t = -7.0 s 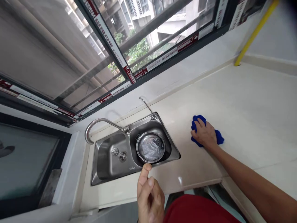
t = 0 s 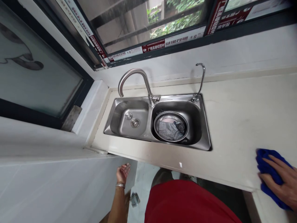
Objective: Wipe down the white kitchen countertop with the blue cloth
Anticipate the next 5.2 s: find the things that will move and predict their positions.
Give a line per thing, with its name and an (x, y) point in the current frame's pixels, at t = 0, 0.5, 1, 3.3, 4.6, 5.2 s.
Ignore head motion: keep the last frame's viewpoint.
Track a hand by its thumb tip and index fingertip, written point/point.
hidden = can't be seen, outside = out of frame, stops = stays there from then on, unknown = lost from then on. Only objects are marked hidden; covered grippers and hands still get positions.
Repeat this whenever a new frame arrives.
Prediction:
blue cloth: hidden (284, 176) outside outside outside outside
left hand: (123, 166)/(124, 167) (140, 157)/(136, 165) (167, 140)/(164, 147) (254, 145)/(241, 146) unknown

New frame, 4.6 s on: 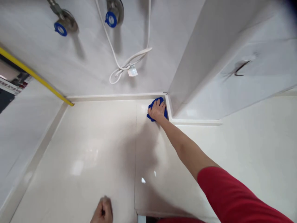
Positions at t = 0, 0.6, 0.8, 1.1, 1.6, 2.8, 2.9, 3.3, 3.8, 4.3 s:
blue cloth: (157, 110) (144, 159) (145, 179) (136, 219) outside outside outside outside (147, 219) outside
right hand: (150, 109)/(156, 101) (135, 163)/(132, 150) (136, 184)/(131, 171) outside/(119, 217) outside outside outside outside outside/(140, 222) outside

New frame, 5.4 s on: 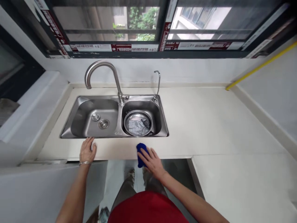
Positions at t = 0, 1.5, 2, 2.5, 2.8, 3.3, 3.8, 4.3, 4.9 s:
blue cloth: (143, 155) (92, 157) (78, 158) (91, 156) (111, 152) (140, 149) (169, 146) (184, 148) (198, 169)
right hand: (145, 163)/(138, 153) (91, 164)/(84, 157) (75, 168)/(68, 157) (89, 165)/(82, 156) (110, 164)/(103, 151) (140, 160)/(135, 147) (167, 157)/(166, 142) (182, 155)/(182, 142) (191, 175)/(198, 163)

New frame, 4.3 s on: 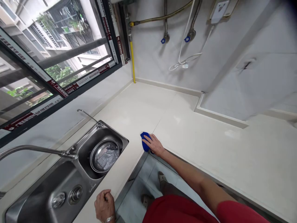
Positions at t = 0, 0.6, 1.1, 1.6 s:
blue cloth: (147, 142) (163, 145) (195, 163) (213, 170)
left hand: (105, 194)/(109, 192) (133, 157)/(125, 148) (138, 159)/(129, 146) (138, 157)/(130, 146)
right hand: (150, 147)/(142, 140) (165, 152)/(159, 142) (196, 173)/(191, 157) (207, 176)/(209, 163)

